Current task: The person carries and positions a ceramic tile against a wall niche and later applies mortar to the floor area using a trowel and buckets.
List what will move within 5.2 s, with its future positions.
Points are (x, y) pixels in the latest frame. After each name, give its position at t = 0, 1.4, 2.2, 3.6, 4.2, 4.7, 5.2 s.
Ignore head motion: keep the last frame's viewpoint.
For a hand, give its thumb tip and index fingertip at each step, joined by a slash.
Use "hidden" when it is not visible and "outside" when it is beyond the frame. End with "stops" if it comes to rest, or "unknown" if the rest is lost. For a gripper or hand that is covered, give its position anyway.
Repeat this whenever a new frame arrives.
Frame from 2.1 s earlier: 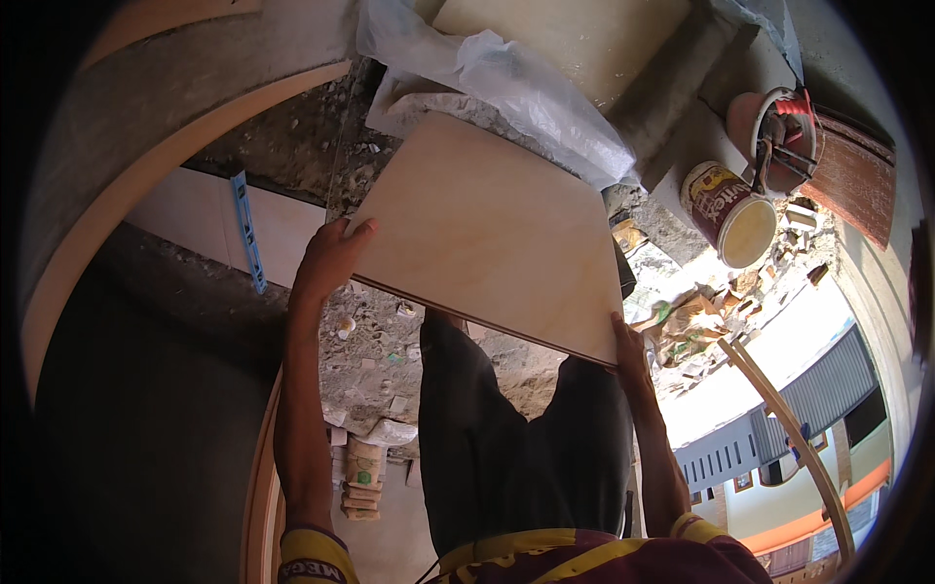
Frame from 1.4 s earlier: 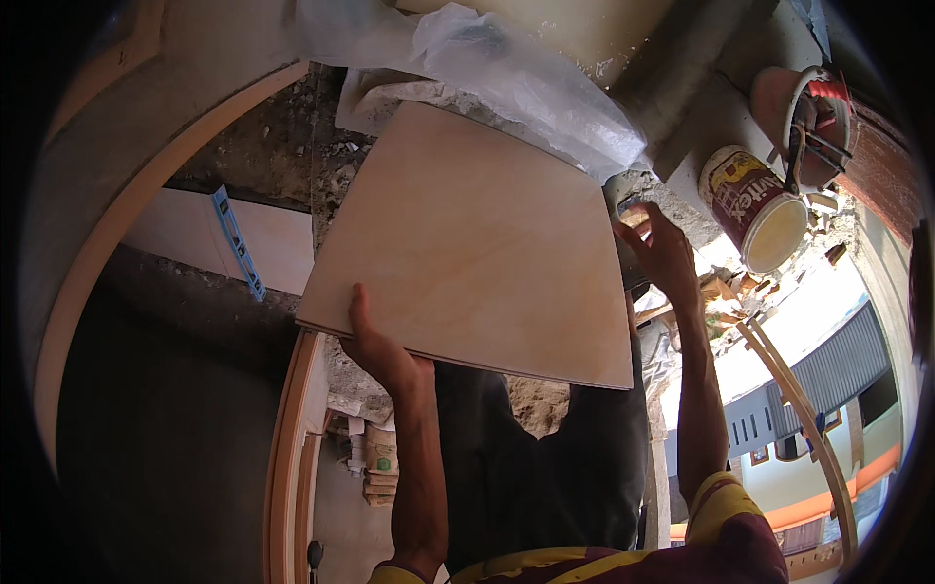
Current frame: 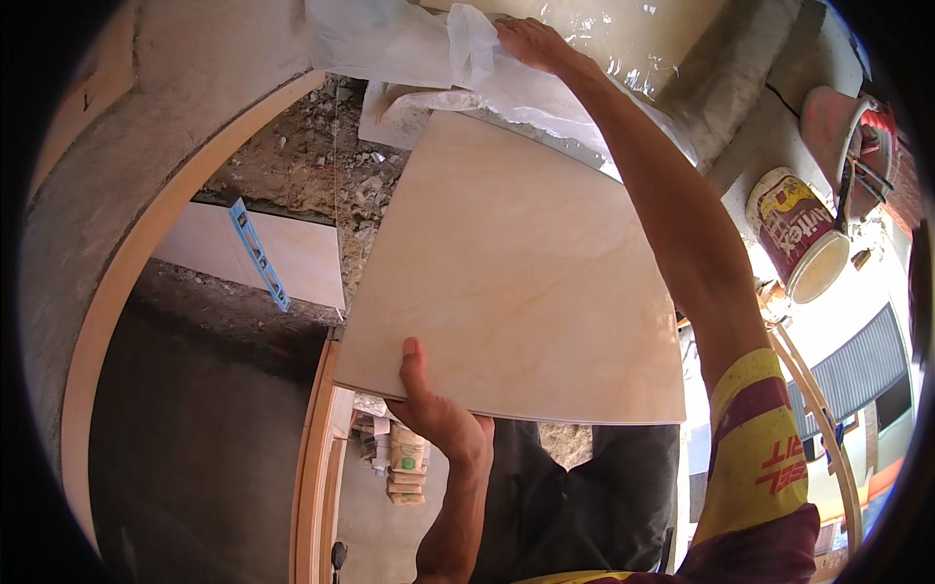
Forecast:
pair of beige ceramic tiles with terracotta backs: (519, 270) (552, 270) (547, 266) (793, 427) (860, 320) (877, 241) (886, 223)
left hand: (409, 345)/(396, 331) (412, 338)/(344, 316) (389, 249)/(384, 234) (811, 443)/(810, 414) (875, 316)/(861, 293) (884, 225)/(869, 205) (901, 194)/(889, 181)
right hand: (492, 27)/(491, 21) (663, 331)/(677, 307) (648, 317)/(637, 304) (763, 455)/(759, 442) (849, 355)/(842, 344) (881, 273)/(870, 267) (884, 249)/(875, 248)

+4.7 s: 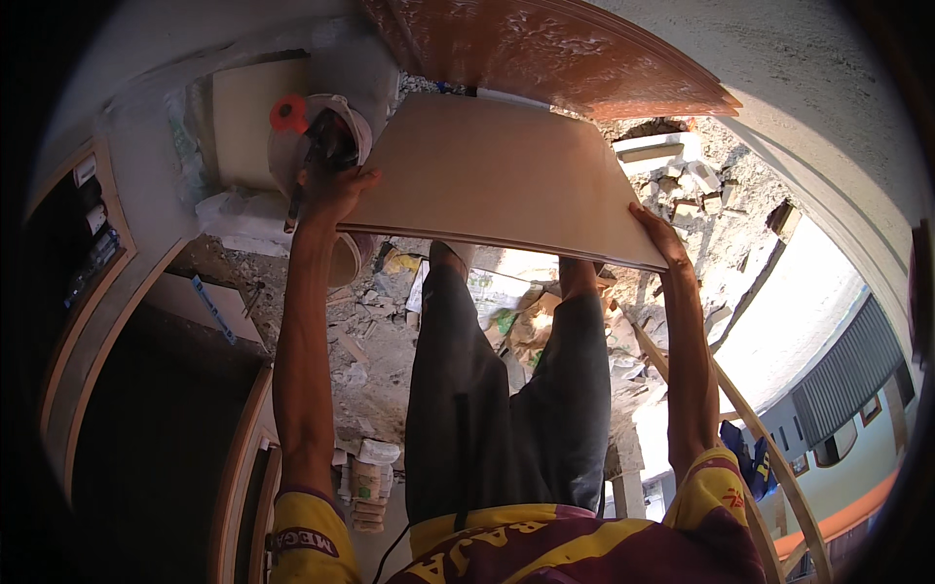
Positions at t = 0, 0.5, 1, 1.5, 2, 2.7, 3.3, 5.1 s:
pair of beige ceramic tiles with terracotta backs: (500, 172) (491, 144) (523, 86) (523, 64) (530, 58) (531, 59) (537, 73) (539, 57)
left hand: (378, 170)/(380, 164) (362, 124)/(361, 126) (340, 39)/(356, 51) (342, 9)/(355, 20) (350, 2)/(335, 28) (339, 7)/(325, 35) (367, 31)/(363, 36) (386, 435)/(388, 432)
right hand: (635, 204)/(623, 207) (630, 168)/(618, 177) (672, 113)/(641, 113) (674, 99)/(655, 107) (712, 107)/(691, 108) (703, 106)/(687, 115) (697, 134)/(704, 133) (577, 409)/(581, 399)

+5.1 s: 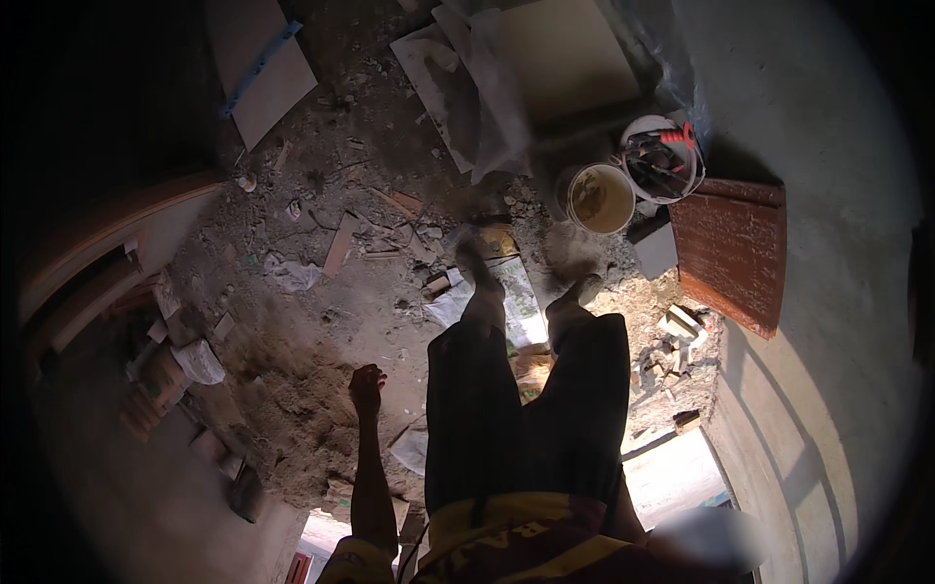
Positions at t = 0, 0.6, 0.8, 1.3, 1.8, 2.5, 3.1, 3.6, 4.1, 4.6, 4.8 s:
single beige ceramic tile with terracotta back: (562, 55) (562, 55) (562, 55) (562, 55) (514, 70) (513, 74) (516, 69) (523, 63) (544, 44) (547, 19) (537, 21)
left hand: (375, 368)/(375, 366) (350, 276)/(351, 272) (337, 204)/(340, 204) outside (500, 18)/(494, 11) (489, 29)/(475, 21) (492, 28)/(474, 20) (499, 5)/(477, 6) outside outside outside
right hand: (600, 439)/(604, 433) (594, 318)/(595, 310) (582, 257)/(580, 252) (561, 133)/(560, 132) (541, 124)/(546, 139) (544, 117)/(542, 137) (546, 107)/(547, 128) (566, 113)/(559, 125) (582, 99)/(567, 119) (540, 127)/(519, 139) (514, 145)/(491, 158)

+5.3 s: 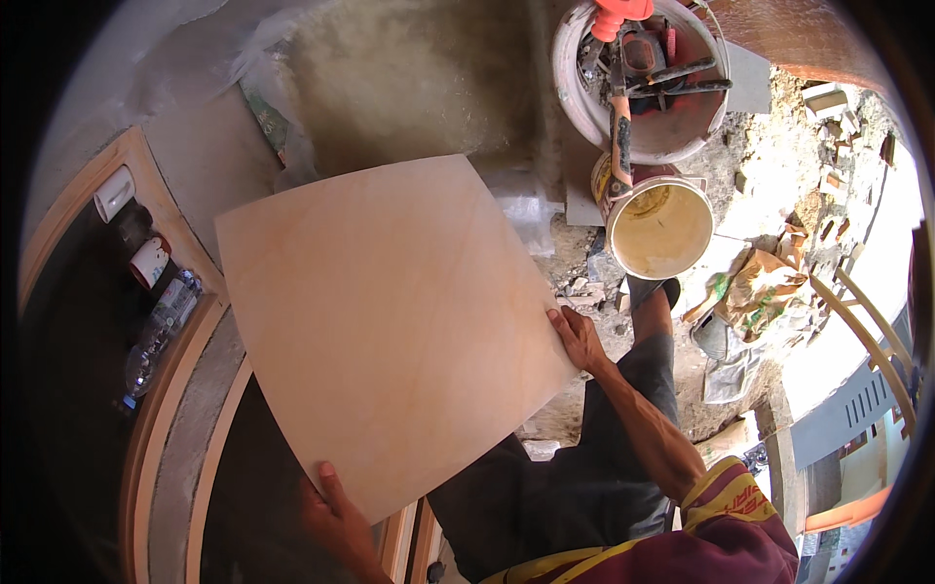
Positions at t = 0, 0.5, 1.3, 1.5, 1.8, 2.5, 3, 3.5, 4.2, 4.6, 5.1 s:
single beige ceramic tile with terracotta back: (392, 321) (394, 330) (441, 370) (470, 391) (490, 417) (556, 461) (749, 390) (855, 304) (831, 152) (803, 111) (817, 83)
left hand: (323, 467)/(327, 469) (331, 484)/(331, 484) (401, 546)/(390, 534) (450, 567)/(425, 555) (484, 578)/(456, 568) (498, 553)/(494, 542) (652, 493)/(638, 489) (830, 377)/(801, 378) (797, 138)/(757, 159) (761, 80)/(741, 104) (751, 19)/(757, 34)
right hand: (554, 311)/(559, 325) (551, 309)/(558, 323) (581, 315)/(575, 325) (595, 310)/(588, 319) (602, 326)/(601, 334) (667, 390)/(653, 382) (809, 365)/(806, 364) (879, 334)/(868, 321) (885, 209)/(876, 233) (870, 160)/(865, 184) unknown

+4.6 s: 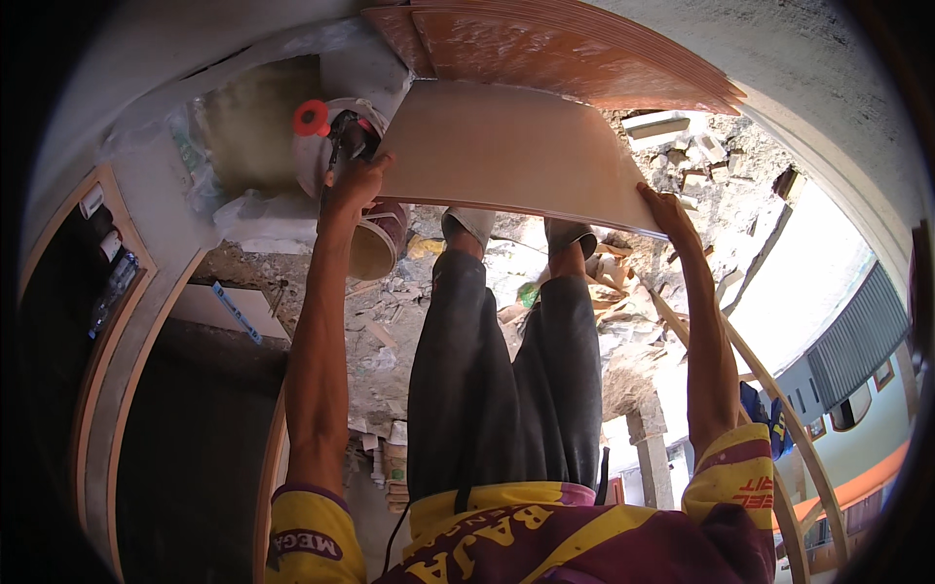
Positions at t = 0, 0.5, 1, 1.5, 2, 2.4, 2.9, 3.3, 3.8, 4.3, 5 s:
single beige ceramic tile with terracotta back: (511, 149) (524, 122) (537, 85) (541, 70) (541, 75) (549, 93) (568, 80) (535, 70) stops
left hand: (393, 151)/(389, 168) (382, 108)/(385, 118) (364, 58)/(373, 71) (365, 28)/(376, 49) (371, 31)/(374, 59) (366, 72)/(371, 79) (418, 31)/(425, 43) (436, 89)/(416, 83) (487, 392)/(487, 388) (514, 403)/(524, 385) (525, 408)/(537, 401)
right hand: (641, 184)/(643, 210) (673, 155)/(663, 162) (710, 122)/(678, 126) (715, 101)/(678, 107) (711, 107)/(683, 115) (678, 136)/(684, 128) (707, 125)/(713, 124) (690, 139)/(720, 131) (681, 295)/(700, 275) (686, 293)/(694, 280) (540, 315)/(547, 300)

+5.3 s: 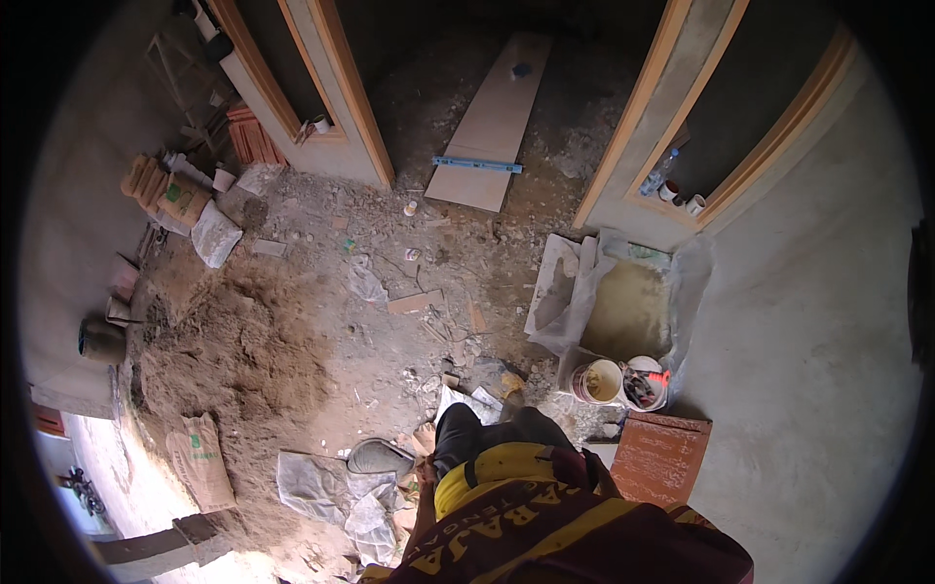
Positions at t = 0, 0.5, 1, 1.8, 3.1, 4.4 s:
left hand: (433, 457)/(430, 456) (409, 412)/(410, 409) (356, 351)/(361, 356) (352, 285)/(356, 293) (381, 96)/(385, 98) (384, 49)/(385, 52)
right hand: (573, 451)/(573, 453) (583, 368)/(582, 370) (514, 384)/(519, 390) (486, 274)/(493, 281) (460, 136)/(463, 141) (458, 20)/(461, 23)

